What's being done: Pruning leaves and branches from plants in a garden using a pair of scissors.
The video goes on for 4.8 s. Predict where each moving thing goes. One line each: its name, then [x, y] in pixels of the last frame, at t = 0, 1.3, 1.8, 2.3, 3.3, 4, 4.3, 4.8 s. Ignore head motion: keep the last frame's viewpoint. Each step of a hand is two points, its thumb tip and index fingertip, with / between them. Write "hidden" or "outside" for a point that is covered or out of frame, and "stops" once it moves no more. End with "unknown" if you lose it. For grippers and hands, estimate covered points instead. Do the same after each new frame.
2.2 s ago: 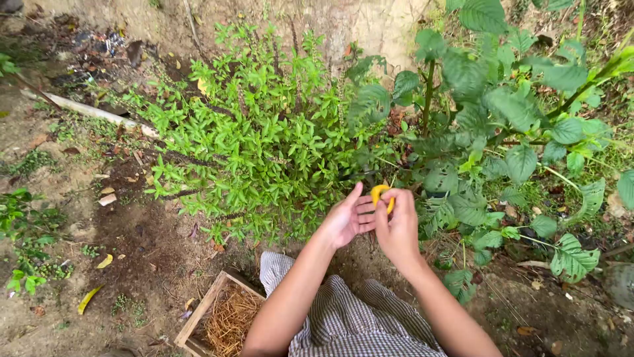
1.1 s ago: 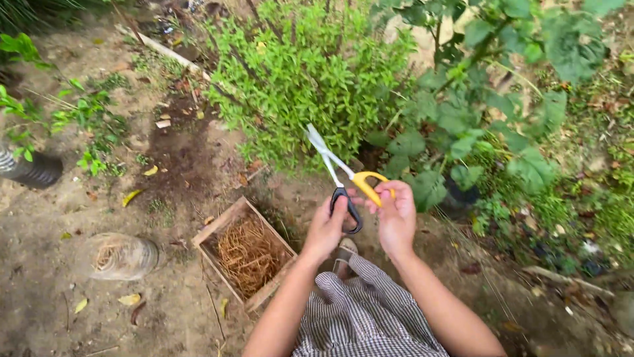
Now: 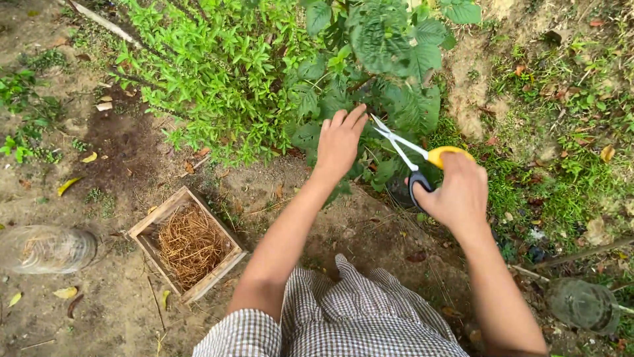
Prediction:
scissors with yellow and black handles: [418, 162] [405, 150] [377, 150] [369, 149] [369, 130] [470, 165] [548, 169] [438, 162]
small green leaf: hidden hidden [320, 106] [323, 109] [327, 85] [412, 152] [499, 113] hidden
left hand: [353, 131]/[364, 114] [352, 143]/[350, 138] [325, 108]/[300, 95] [329, 116]/[330, 119] [342, 83]/[334, 80] [426, 160]/[421, 152] [515, 123]/[509, 114] [393, 116]/[388, 115]
right hand: [412, 180]/[441, 157] [403, 167]/[429, 151] [374, 157]/[376, 171] [365, 155]/[371, 170] [369, 130]/[364, 152] [472, 177]/[454, 183] [545, 178]/[522, 184] [430, 190]/[435, 180]

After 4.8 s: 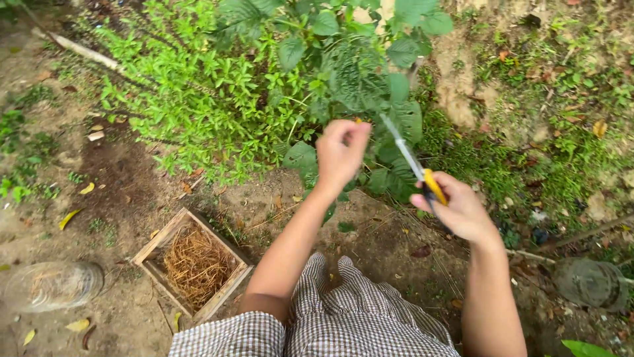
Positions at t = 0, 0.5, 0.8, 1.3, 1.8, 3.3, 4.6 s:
scissors with yellow and black handles: [418, 171] [353, 165] [340, 178] [348, 164] [350, 156] [363, 226] [427, 233]
broad dark green leaf with holes: [303, 227] [303, 227] [303, 227] [303, 227] [303, 227] [292, 218] [372, 228]
left hand: [367, 129]/[363, 128] [312, 99]/[299, 90] [315, 114]/[315, 108] [330, 126]/[330, 118] [330, 128]/[331, 120] [328, 181]/[317, 170] [383, 205]/[382, 214]
right hand: [413, 200]/[418, 188] [348, 167]/[352, 187] [342, 180]/[337, 203] [356, 156]/[338, 183] [343, 154]/[347, 174] [362, 233]/[364, 246] [421, 234]/[431, 253]

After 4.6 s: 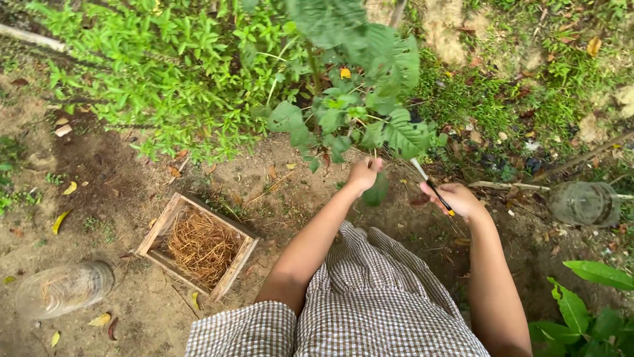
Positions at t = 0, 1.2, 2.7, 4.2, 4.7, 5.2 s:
scissors with yellow and black handles: [430, 183] [403, 160] [377, 147] [407, 128] [453, 50] [449, 37]
left hand: [381, 162]/[381, 171] [379, 99]/[373, 94] [363, 104]/[356, 98] [356, 117]/[350, 103] [377, 50]/[371, 54] [382, 66]/[374, 65]
right hand: [424, 186]/[435, 203] [400, 167]/[397, 177] [379, 131]/[371, 160] [399, 134]/[405, 146] [459, 80]/[463, 67] [457, 59]/[462, 42]

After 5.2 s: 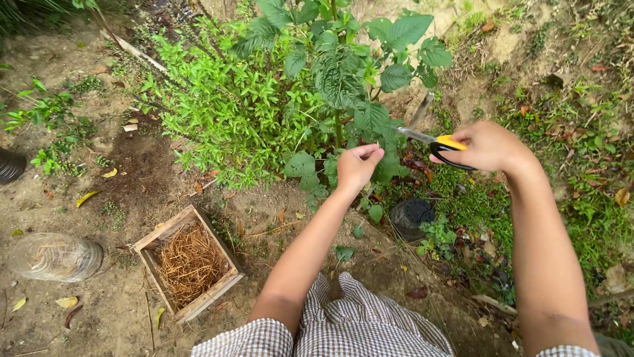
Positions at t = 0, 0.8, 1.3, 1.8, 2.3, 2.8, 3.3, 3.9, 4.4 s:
scissors with yellow and black handles: [436, 144] [400, 70] [412, 106] [408, 114] [385, 78] [385, 61] [367, 47] [410, 43] [423, 29]
left hand: [382, 150]/[378, 148] [325, 89]/[317, 72] [336, 81]/[352, 97] [347, 124]/[339, 134] [343, 161]/[340, 154] [322, 134]/[321, 130] [321, 133]/[320, 128] [319, 118]/[320, 114] [332, 71]/[333, 67]
right hand: [437, 161]/[448, 151] [392, 89]/[418, 97] [409, 135]/[434, 105] [411, 135]/[429, 119] [387, 104]/[415, 79] [399, 79]/[410, 65] [376, 70]/[397, 37] [424, 78]/[447, 52] [450, 58]/[454, 42]

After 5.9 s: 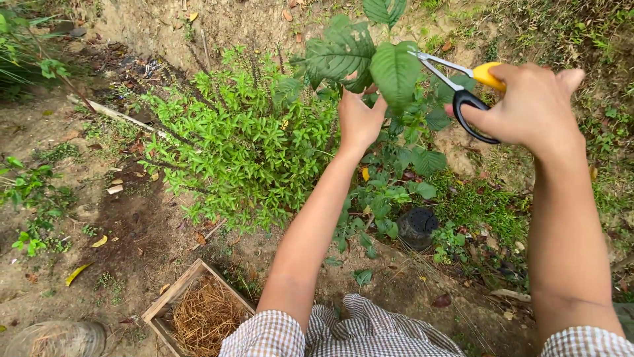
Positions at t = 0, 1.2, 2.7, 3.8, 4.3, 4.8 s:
scissors with yellow and black handles: [466, 82] [430, 92] [340, 120] [338, 143] [332, 139] [325, 143]
left hand: [389, 96]/[366, 74] [330, 63]/[329, 83] [308, 191]/[305, 181] [290, 151]/[290, 144] [283, 151]/[285, 144] [285, 152]/[286, 147]
right hand: [452, 114]/[484, 88] [435, 113]/[458, 92] [352, 111]/[327, 130] [359, 138]/[316, 157] [337, 138]/[322, 156] [334, 136]/[309, 159]

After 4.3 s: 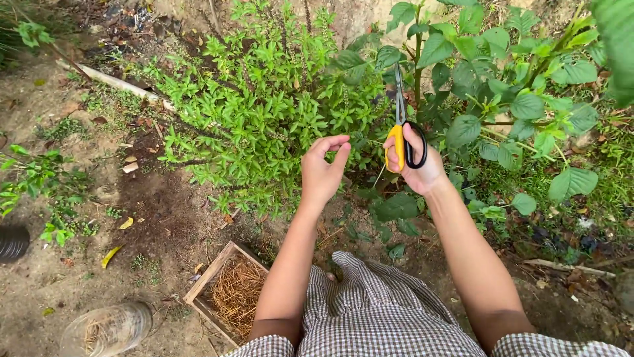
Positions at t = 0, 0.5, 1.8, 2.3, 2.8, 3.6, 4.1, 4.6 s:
scissors with yellow and black handles: [402, 125] [393, 130] [409, 132] [407, 151] [393, 191] [494, 140] [479, 121] [509, 120]
left hand: [347, 147]/[346, 137] [346, 146]/[345, 139] [348, 152]/[348, 145] [350, 156]/[350, 148] [355, 171]/[355, 164] [457, 193]/[447, 185] [471, 212]/[462, 205] [485, 209]/[476, 202]
right hand: [410, 124]/[388, 145] [407, 121]/[370, 148] [424, 125]/[390, 148] [422, 150]/[384, 167] [384, 218]/[401, 208] [494, 173]/[514, 131] [485, 140]/[499, 128] [508, 141]/[524, 117]

